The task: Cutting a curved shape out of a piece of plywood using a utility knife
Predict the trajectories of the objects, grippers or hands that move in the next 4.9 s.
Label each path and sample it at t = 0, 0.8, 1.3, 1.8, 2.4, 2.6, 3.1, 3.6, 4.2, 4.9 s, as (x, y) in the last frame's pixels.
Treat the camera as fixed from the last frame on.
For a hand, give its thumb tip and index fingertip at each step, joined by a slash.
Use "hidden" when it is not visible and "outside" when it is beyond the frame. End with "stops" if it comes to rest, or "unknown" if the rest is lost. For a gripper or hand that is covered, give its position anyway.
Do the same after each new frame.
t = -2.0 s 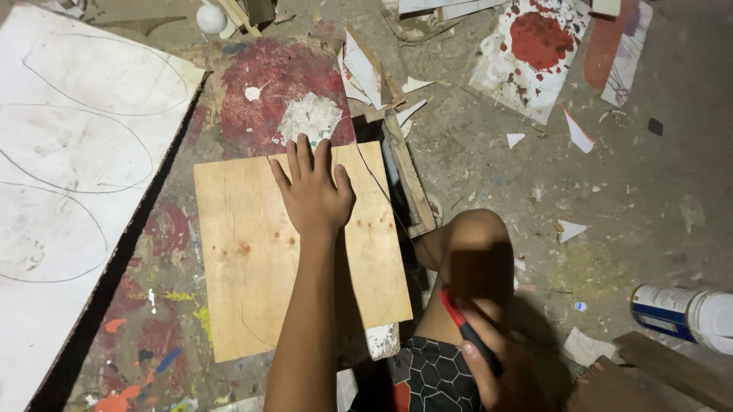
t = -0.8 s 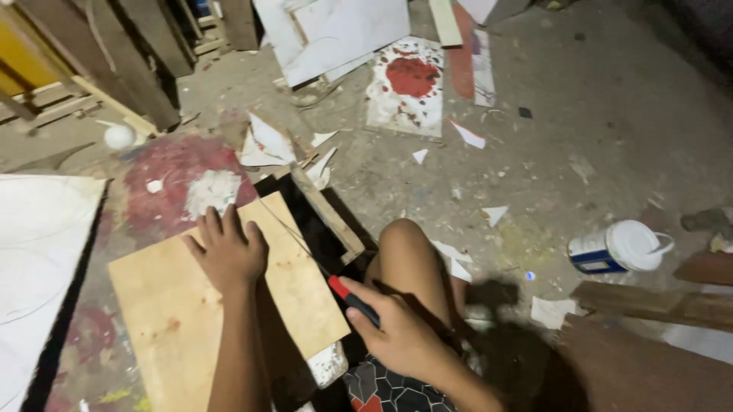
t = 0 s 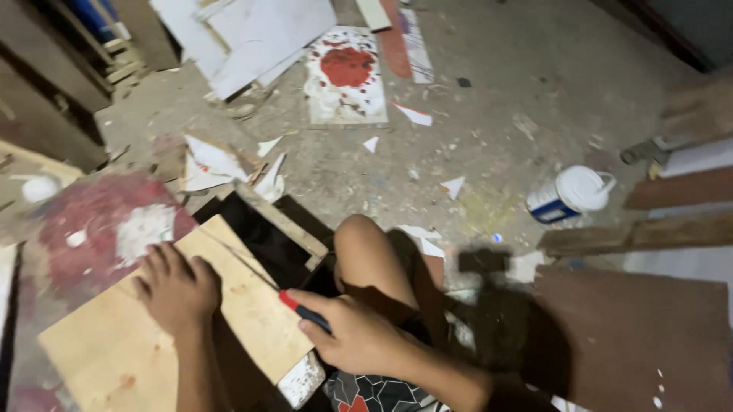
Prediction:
red and black handled saw knife: (290, 301) (293, 301) (290, 303) (277, 310) (280, 297) (249, 286) (234, 265) (243, 268) (241, 266) (249, 280)
square plywood piece: (179, 336) (176, 342) (184, 345) stops
left hand: (195, 259)/(163, 245) (196, 264)/(159, 251) (198, 268)/(165, 252) (203, 271)/(169, 256) (210, 268)/(171, 252) (207, 266)/(168, 251) (201, 263)/(162, 250) (203, 264)/(162, 250) (206, 264)/(163, 250) (210, 263)/(169, 249)
right hand: (303, 323)/(287, 293) (305, 323)/(287, 294) (304, 322)/(285, 292) (291, 325)/(268, 299) (296, 311)/(277, 288) (263, 298)/(245, 275) (238, 275)/(231, 255) (251, 277)/(241, 257) (246, 275)/(236, 257) (266, 295)/(248, 267)

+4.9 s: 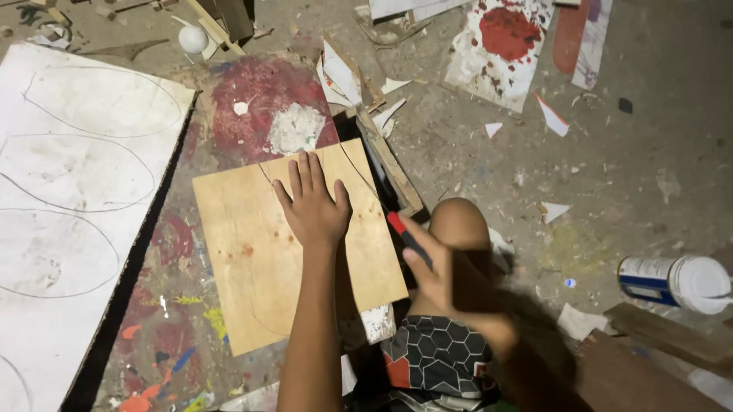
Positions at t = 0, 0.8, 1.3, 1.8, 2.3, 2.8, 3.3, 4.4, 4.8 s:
red and black handled saw knife: (399, 227) (395, 220) (405, 221) (407, 236) (388, 221) (408, 217) (418, 232) (385, 201) (383, 191)
right hand: (411, 248)/(400, 213) (404, 241)/(396, 214) (418, 237)/(408, 210) (424, 258)/(409, 223) (407, 239)/(389, 215) (413, 226)/(399, 200) (431, 248)/(445, 242) (391, 219)/(377, 189) (395, 204)/(382, 179)

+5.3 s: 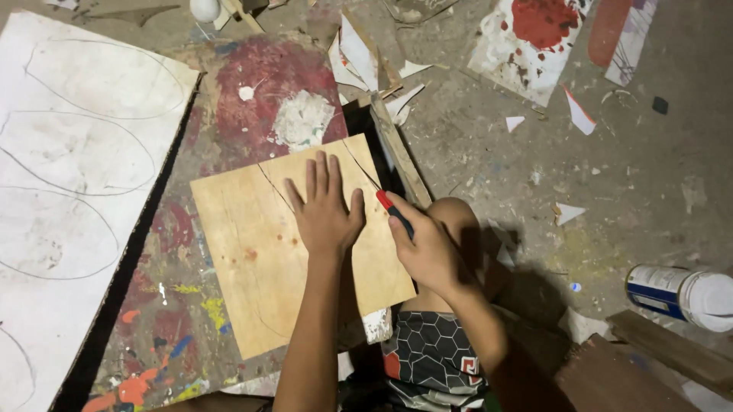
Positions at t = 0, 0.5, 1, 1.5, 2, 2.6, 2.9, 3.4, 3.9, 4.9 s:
red and black handled saw knife: (387, 204) (377, 195) (418, 245) (412, 244) (425, 258) (430, 252) (416, 245) (423, 226) (393, 200) (412, 223)
left hand: (362, 191)/(335, 156) (363, 191)/(342, 155) (354, 185)/(340, 152) (350, 181)/(335, 149) (350, 181)/(335, 149) (355, 185)/(341, 152) (357, 186)/(343, 153) (363, 186)/(349, 151) (363, 184)/(348, 150) (360, 178)/(340, 144)
right hand: (393, 218)/(383, 191) (383, 208)/(375, 185) (434, 268)/(424, 239) (424, 270)/(418, 237) (439, 283)/(426, 248) (442, 265)/(426, 233) (430, 259)/(415, 229) (429, 233)/(414, 207) (397, 211)/(389, 189) (420, 238)/(409, 211)

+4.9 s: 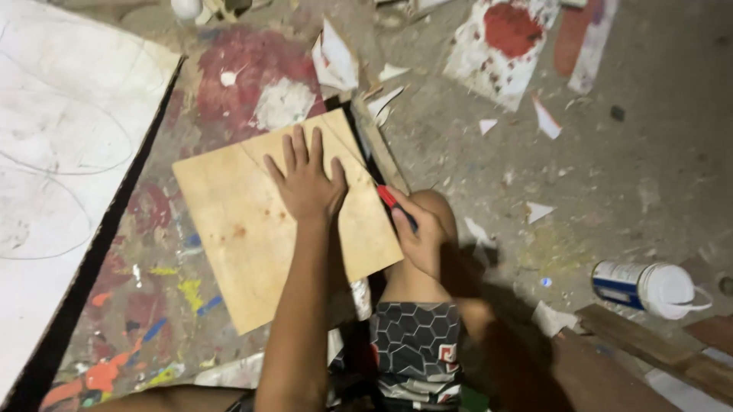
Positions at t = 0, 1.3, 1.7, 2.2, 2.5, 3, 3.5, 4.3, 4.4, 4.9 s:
red and black handled saw knife: (388, 198) (402, 223) (403, 230) (403, 223) (382, 194) (372, 186) (375, 188) (372, 190) (373, 188) (396, 213)
left hand: (339, 160)/(320, 127) (157, 191)/(152, 185) (310, 200)/(288, 169) (329, 172)/(315, 139) (330, 173)/(314, 139) (333, 174)/(313, 139) (333, 174)/(314, 139) (335, 163)/(326, 133) stops
right hand: (396, 213)/(386, 187) (411, 259)/(409, 215) (412, 267)/(408, 224) (416, 250)/(408, 219) (395, 220)/(388, 188) (382, 211)/(376, 179) (383, 208)/(378, 176) (373, 218)/(370, 180) (374, 210)/(369, 176) (403, 238)/(401, 207)

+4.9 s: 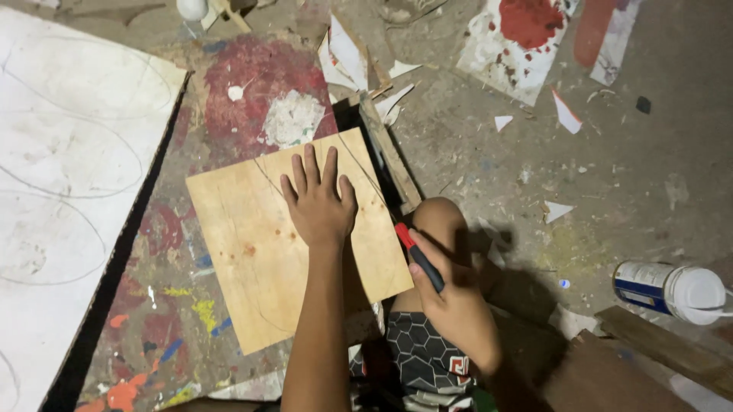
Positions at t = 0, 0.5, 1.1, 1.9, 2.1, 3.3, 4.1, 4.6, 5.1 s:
red and black handled saw knife: (407, 238) (393, 206) (418, 247) (399, 210) (382, 183) stops
left hand: (344, 178)/(333, 148) (351, 182)/(341, 149) (346, 179)/(335, 149) (352, 179)/(343, 147) (347, 176)/(335, 146) (343, 173)/(329, 144) (350, 185)/(331, 155) (351, 189)/(333, 157) (355, 188)/(338, 157)
right hand: (414, 268)/(412, 234) (401, 229)/(396, 199) (424, 272)/(429, 252) (394, 223)/(390, 196) (383, 194)/(377, 169) (451, 294)/(450, 293) (455, 200)/(444, 180) (377, 206)/(375, 182) (386, 206)/(382, 181)

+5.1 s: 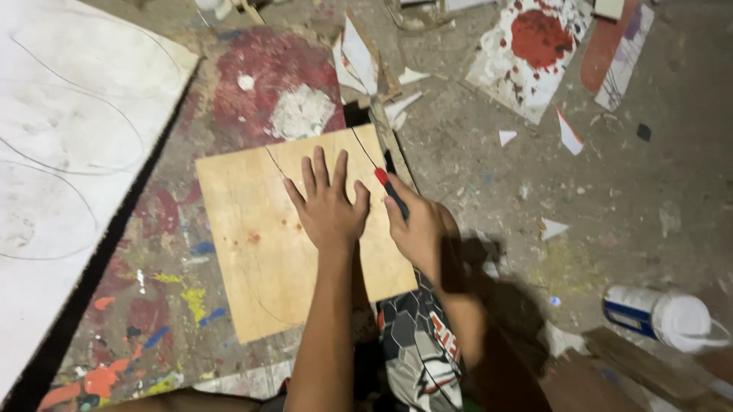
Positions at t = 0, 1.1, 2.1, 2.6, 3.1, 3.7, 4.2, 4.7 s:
red and black handled saw knife: (386, 183) (374, 165) (457, 271) (451, 267) (430, 242) (412, 221) (405, 209) (418, 224)
right hand: (390, 207)/(388, 182) (379, 183)/(379, 158) (480, 311)/(475, 303) (473, 306)/(469, 299) (443, 271)/(439, 244) (414, 247)/(430, 236) (414, 238)/(409, 210) (429, 251)/(425, 235)

